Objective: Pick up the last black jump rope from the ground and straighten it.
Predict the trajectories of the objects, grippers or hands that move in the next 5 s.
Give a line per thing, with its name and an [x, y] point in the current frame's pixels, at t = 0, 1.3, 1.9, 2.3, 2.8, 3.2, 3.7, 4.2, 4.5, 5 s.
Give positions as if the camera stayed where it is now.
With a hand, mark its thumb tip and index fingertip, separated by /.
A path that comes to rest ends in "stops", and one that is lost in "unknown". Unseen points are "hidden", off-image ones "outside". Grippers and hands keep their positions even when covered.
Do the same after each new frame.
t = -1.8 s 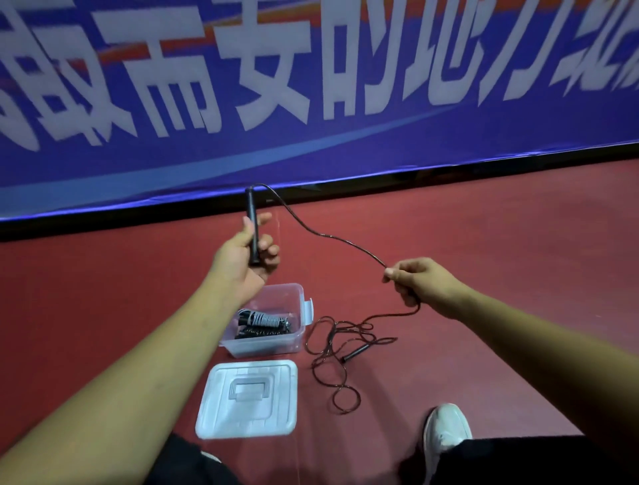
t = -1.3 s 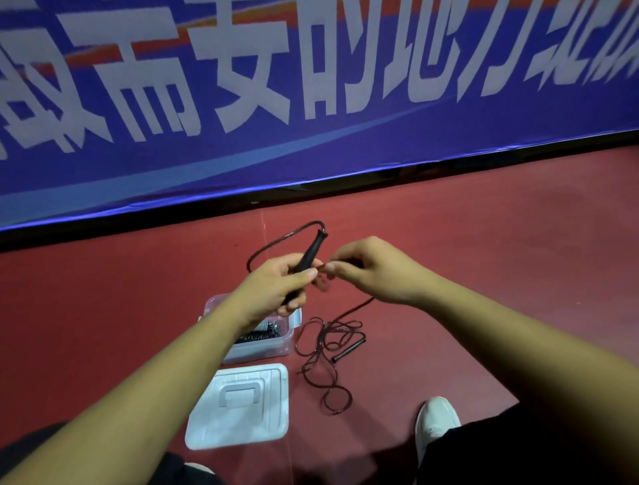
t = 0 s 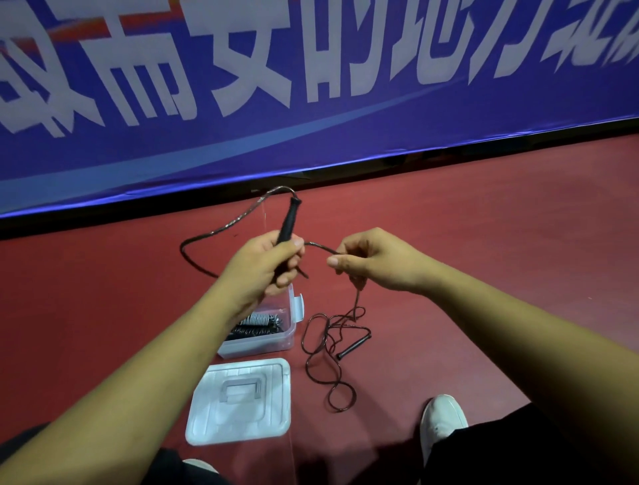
black jump rope: [287, 230] [269, 233] [256, 237] [277, 237] [195, 226] [289, 247] [247, 226] [201, 229] [311, 260] [218, 220]
left hand: [300, 243]/[301, 254] [284, 242]/[278, 253] [270, 250]/[279, 248] [292, 249]/[285, 261] [216, 224]/[221, 226] [300, 266]/[313, 258] [263, 233]/[261, 241] [218, 238]/[220, 237] [320, 268]/[328, 275] [239, 214]/[237, 223]
right hand: [328, 259]/[340, 272] [342, 276]/[356, 286] [333, 269]/[335, 280] [319, 265]/[339, 278] [370, 273]/[373, 284] [326, 276]/[328, 284] [351, 271]/[349, 274] [380, 261]/[381, 268] [330, 270]/[337, 281] [374, 287]/[388, 295]

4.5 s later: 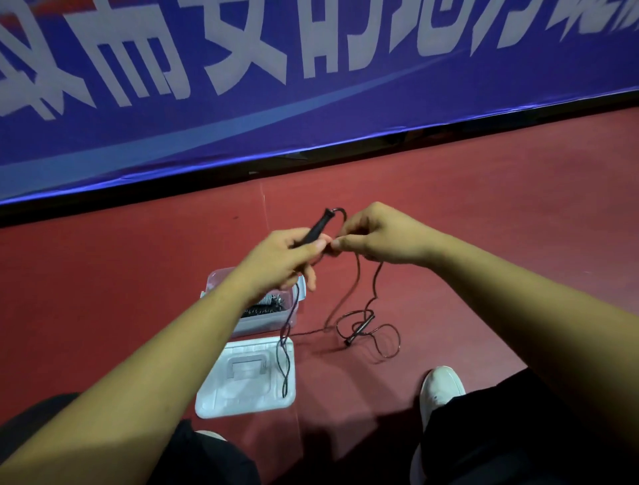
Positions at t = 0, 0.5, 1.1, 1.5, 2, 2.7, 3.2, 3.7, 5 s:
black jump rope: [313, 234] [219, 196] [302, 223] [207, 207] [273, 210] [198, 194] [302, 232] [230, 205] [280, 234]
left hand: [322, 243]/[330, 249] [239, 190]/[238, 199] [315, 228]/[315, 243] [216, 183]/[216, 193] [285, 216]/[300, 218] [220, 192]/[218, 193] [322, 243]/[320, 249] [247, 192]/[250, 202] [294, 236]/[302, 241]
right hand: [332, 244]/[339, 254] [376, 261]/[390, 268] [325, 223]/[335, 236] [367, 261]/[381, 271] [321, 226]/[333, 241] [374, 247]/[380, 253] [341, 242]/[353, 251] [386, 274]/[395, 282] [347, 249]/[360, 255]

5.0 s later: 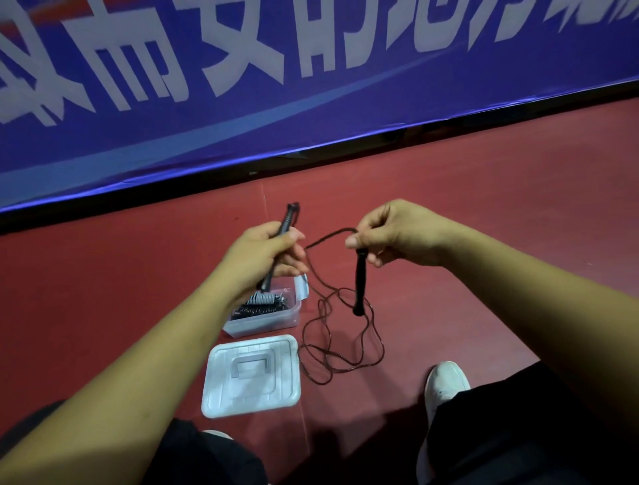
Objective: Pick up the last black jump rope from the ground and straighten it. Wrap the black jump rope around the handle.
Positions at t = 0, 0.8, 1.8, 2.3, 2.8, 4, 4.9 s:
black jump rope: [282, 232] [325, 264] [323, 228] [233, 190] [237, 205] [251, 212] [322, 253]
left hand: [295, 234]/[303, 239] [339, 247]/[356, 257] [336, 255]/[328, 253] [258, 194]/[263, 196] [245, 194]/[264, 184] [262, 225]/[262, 226] [338, 280]/[317, 281]
right hand: [348, 245]/[361, 252] [346, 213]/[355, 229] [368, 182]/[363, 203] [342, 217]/[331, 224] [306, 258]/[297, 272] [350, 199]/[346, 212] [370, 190]/[368, 196]

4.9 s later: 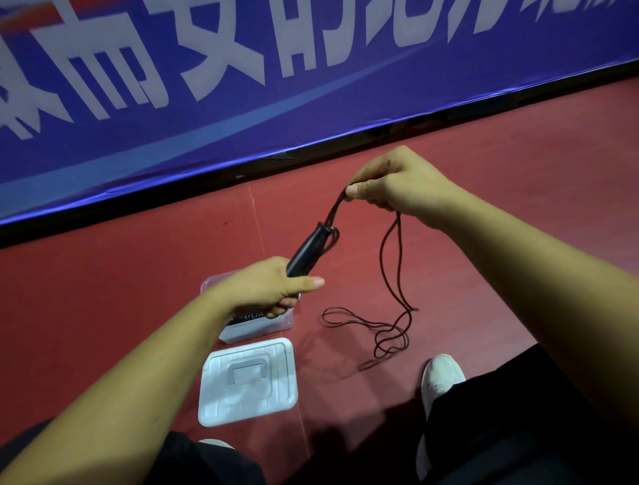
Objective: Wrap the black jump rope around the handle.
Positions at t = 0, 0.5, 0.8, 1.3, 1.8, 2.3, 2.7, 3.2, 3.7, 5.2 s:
black jump rope: [306, 256] [333, 276] [293, 215] [266, 224] [307, 268] [334, 267] [304, 226] [267, 228] [319, 271] [274, 245]
left hand: [323, 282]/[303, 284] [346, 303]/[327, 307] [314, 247]/[304, 192] [279, 243]/[257, 236] [332, 279]/[291, 279] [334, 291]/[326, 283] [312, 248]/[314, 217] [268, 248]/[260, 243] [337, 285]/[308, 287] [267, 263]/[263, 250]
right hand: [350, 190]/[348, 196] [350, 189]/[353, 198] [353, 212]/[356, 225] [344, 241]/[342, 246] [324, 239]/[324, 247] [339, 229]/[347, 232] [332, 220]/[343, 237] [327, 243]/[327, 249] [322, 225]/[322, 229] [311, 237]/[314, 237]

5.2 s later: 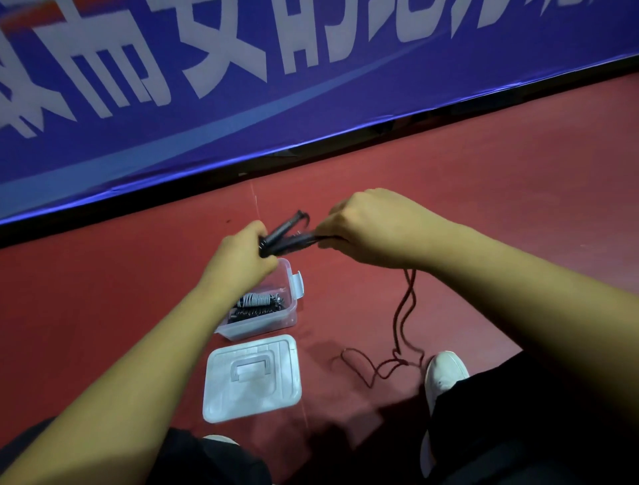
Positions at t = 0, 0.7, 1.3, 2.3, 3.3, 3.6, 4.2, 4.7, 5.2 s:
black jump rope: [279, 241] [340, 285] [280, 210] [305, 260] [281, 211] [254, 204] [299, 257] [327, 271] [293, 215]
left hand: [271, 259]/[268, 246] [342, 304]/[332, 292] [298, 231]/[290, 214] [323, 273]/[291, 266] [297, 225]/[288, 216] [271, 212]/[260, 205] [293, 273]/[290, 261] [339, 293]/[328, 283] [296, 224]/[302, 214]
right hand: [316, 233]/[319, 233] [341, 222]/[347, 201] [352, 234]/[343, 238] [324, 221]/[325, 221] [320, 226]/[332, 247] [336, 224]/[339, 233] [318, 236]/[318, 228] [333, 239]/[344, 234] [337, 241]/[343, 261]

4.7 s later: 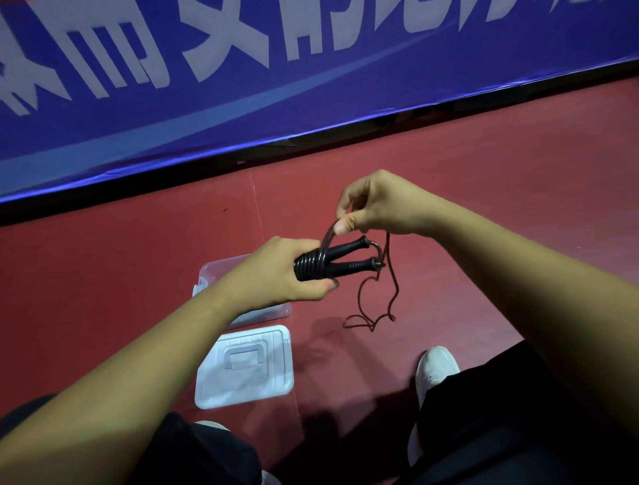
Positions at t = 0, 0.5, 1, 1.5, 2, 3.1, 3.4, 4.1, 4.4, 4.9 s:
black jump rope: [323, 263] [290, 205] [265, 213] [295, 256] [319, 280] [276, 217] [302, 257] [306, 244] [293, 218] [266, 201]
left hand: [334, 285]/[324, 275] [293, 214]/[299, 204] [280, 220]/[268, 212] [288, 275]/[288, 258] [332, 300]/[327, 293] [283, 223]/[285, 209] [308, 273]/[310, 258] [327, 260]/[316, 249] [310, 226]/[315, 182] [290, 215]/[272, 198]
right hand: [330, 230]/[341, 226] [334, 233]/[339, 253] [338, 234]/[335, 240] [326, 228]/[320, 233] [331, 229]/[336, 225] [336, 235]/[329, 240] [319, 244]/[319, 246] [320, 208]/[336, 218] [326, 205]/[329, 230] [305, 221]/[320, 234]

